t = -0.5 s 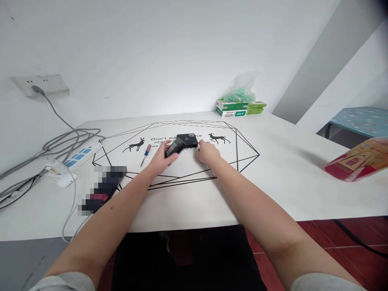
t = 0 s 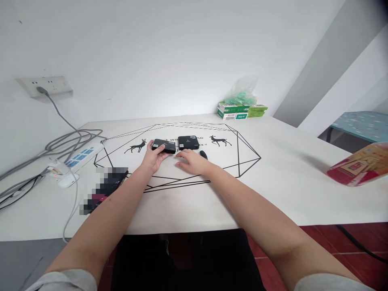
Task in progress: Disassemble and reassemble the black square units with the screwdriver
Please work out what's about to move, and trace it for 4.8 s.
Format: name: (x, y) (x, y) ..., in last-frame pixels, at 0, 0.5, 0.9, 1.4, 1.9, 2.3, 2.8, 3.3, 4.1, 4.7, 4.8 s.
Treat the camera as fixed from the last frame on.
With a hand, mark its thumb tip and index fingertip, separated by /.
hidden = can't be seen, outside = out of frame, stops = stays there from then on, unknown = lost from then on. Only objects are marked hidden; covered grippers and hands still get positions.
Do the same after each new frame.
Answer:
black square unit: (189, 142) (189, 142) (189, 142) (189, 142) (189, 142) (184, 141) (184, 143) (185, 160) (182, 158) (184, 169) (183, 168)
green and black screwdriver: (203, 154) (203, 154) (203, 154) (203, 154) (203, 154) (203, 154) (203, 154) (203, 154) (203, 154) (195, 141) (191, 138)
left hand: (165, 146)/(153, 139) (165, 152)/(158, 147) (173, 160)/(170, 151) (180, 158)/(172, 148) (173, 158)/(166, 145) (172, 156)/(165, 146) (174, 157)/(167, 146) (177, 166)/(173, 150) (185, 170)/(179, 140) (189, 184)/(189, 159) (188, 184)/(189, 159)
right hand: (177, 164)/(175, 158) (179, 167)/(177, 164) (179, 167)/(178, 164) (179, 166)/(180, 163) (179, 151)/(185, 141) (181, 138)/(185, 136) (181, 142)/(182, 139) (175, 161)/(181, 151) (185, 139)/(181, 145) (192, 140)/(194, 132) (188, 135)/(190, 126)

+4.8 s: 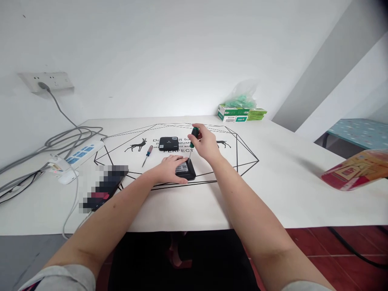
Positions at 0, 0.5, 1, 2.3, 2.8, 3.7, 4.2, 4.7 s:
green and black screwdriver: (193, 139) (192, 143) (194, 147) (190, 147) (192, 145) (194, 145) (193, 147) (195, 142)
left hand: (188, 184)/(188, 160) (188, 182)/(188, 159) (188, 183)/(187, 159) (185, 184)/(188, 160) (185, 184)/(188, 160) (180, 187)/(176, 155) stops
right hand: (189, 136)/(191, 126) (183, 140)/(182, 134) (188, 135)/(187, 133) (191, 137)/(182, 134) (181, 138)/(187, 135) (183, 137)/(188, 135) (194, 136)/(187, 134) (186, 137)/(192, 132)

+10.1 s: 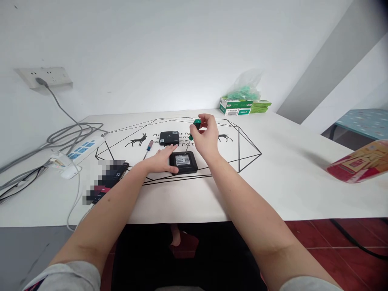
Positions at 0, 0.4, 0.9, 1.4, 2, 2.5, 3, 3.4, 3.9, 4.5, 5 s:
green and black screwdriver: (194, 131) (192, 131) (192, 131) (188, 133) (184, 136) stops
left hand: (181, 171)/(178, 147) (171, 150)/(172, 153) (177, 169)/(176, 152) (185, 181)/(184, 153) (186, 182)/(183, 152) unknown
right hand: (192, 126)/(197, 117) (191, 125)/(198, 118) (191, 127)/(197, 118) (186, 130)/(190, 122) (181, 133)/(184, 125) (177, 136)/(175, 128) (186, 134)/(175, 128) (186, 135)/(180, 130) (183, 135)/(179, 126) (180, 132)/(182, 129) (185, 135)/(177, 125)

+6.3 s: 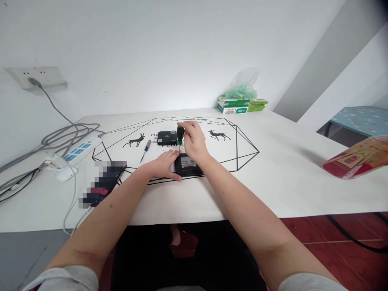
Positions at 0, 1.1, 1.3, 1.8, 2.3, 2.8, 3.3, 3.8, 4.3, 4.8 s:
right hand: (186, 131)/(176, 125) (180, 133)/(182, 121) (181, 135)/(179, 123) (178, 136)/(176, 122) (179, 134)/(181, 122) (179, 134)/(179, 123) (178, 136)/(176, 123) (178, 135)/(175, 125) (186, 132)/(174, 127) (176, 137)/(180, 127)

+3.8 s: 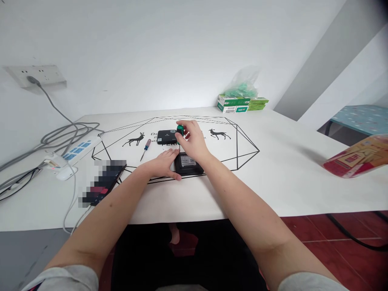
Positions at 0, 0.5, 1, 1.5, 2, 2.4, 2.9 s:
right hand: (178, 134)/(175, 124) (186, 131)/(174, 126) (176, 135)/(180, 126) stops

